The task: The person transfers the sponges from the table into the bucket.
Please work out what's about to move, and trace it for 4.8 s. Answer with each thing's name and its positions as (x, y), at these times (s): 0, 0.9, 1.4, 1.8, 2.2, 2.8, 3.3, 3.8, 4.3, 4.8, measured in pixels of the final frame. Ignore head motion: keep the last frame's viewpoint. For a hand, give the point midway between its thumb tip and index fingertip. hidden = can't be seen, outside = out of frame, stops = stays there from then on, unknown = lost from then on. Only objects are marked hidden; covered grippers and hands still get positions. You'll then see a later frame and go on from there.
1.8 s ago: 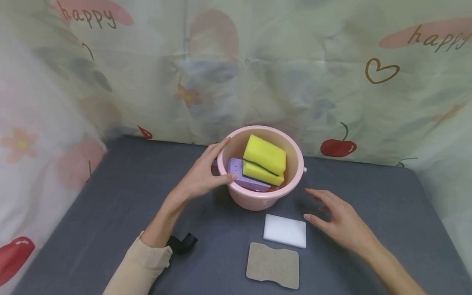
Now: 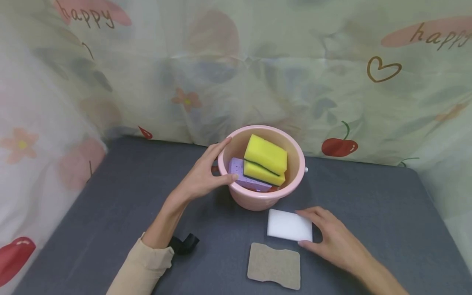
white rectangular sponge: (290, 225) (288, 223) (288, 196) (281, 175) (275, 164) (263, 164) (262, 176) (263, 181) stops
right hand: (295, 226) (297, 223) (295, 198) (291, 177) (285, 168) (273, 166) (270, 166) (276, 169) (289, 177) (296, 202)

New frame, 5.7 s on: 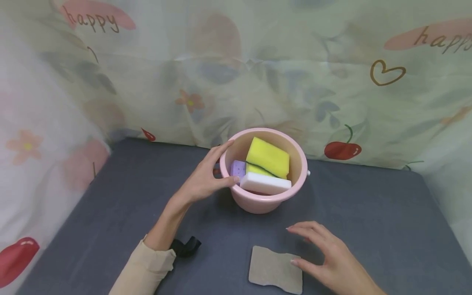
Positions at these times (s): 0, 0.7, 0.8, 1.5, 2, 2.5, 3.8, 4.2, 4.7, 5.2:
gray-topped yellow scouring sponge: (276, 270) (276, 270) (276, 269) (265, 270) (265, 255) (271, 243) (276, 173) (271, 159) (269, 153) (270, 159)
right hand: (287, 242) (276, 264) (275, 265) (261, 267) (264, 256) (269, 245) (278, 177) (273, 163) (270, 158) (271, 160)

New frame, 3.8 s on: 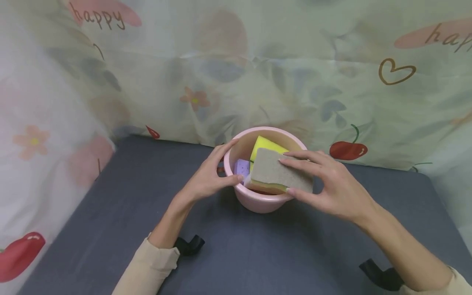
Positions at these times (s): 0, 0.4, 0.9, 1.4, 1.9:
gray-topped yellow scouring sponge: (281, 172) (277, 159) (274, 152) (275, 158) hidden
right hand: (283, 177) (278, 162) (275, 157) (275, 159) unknown

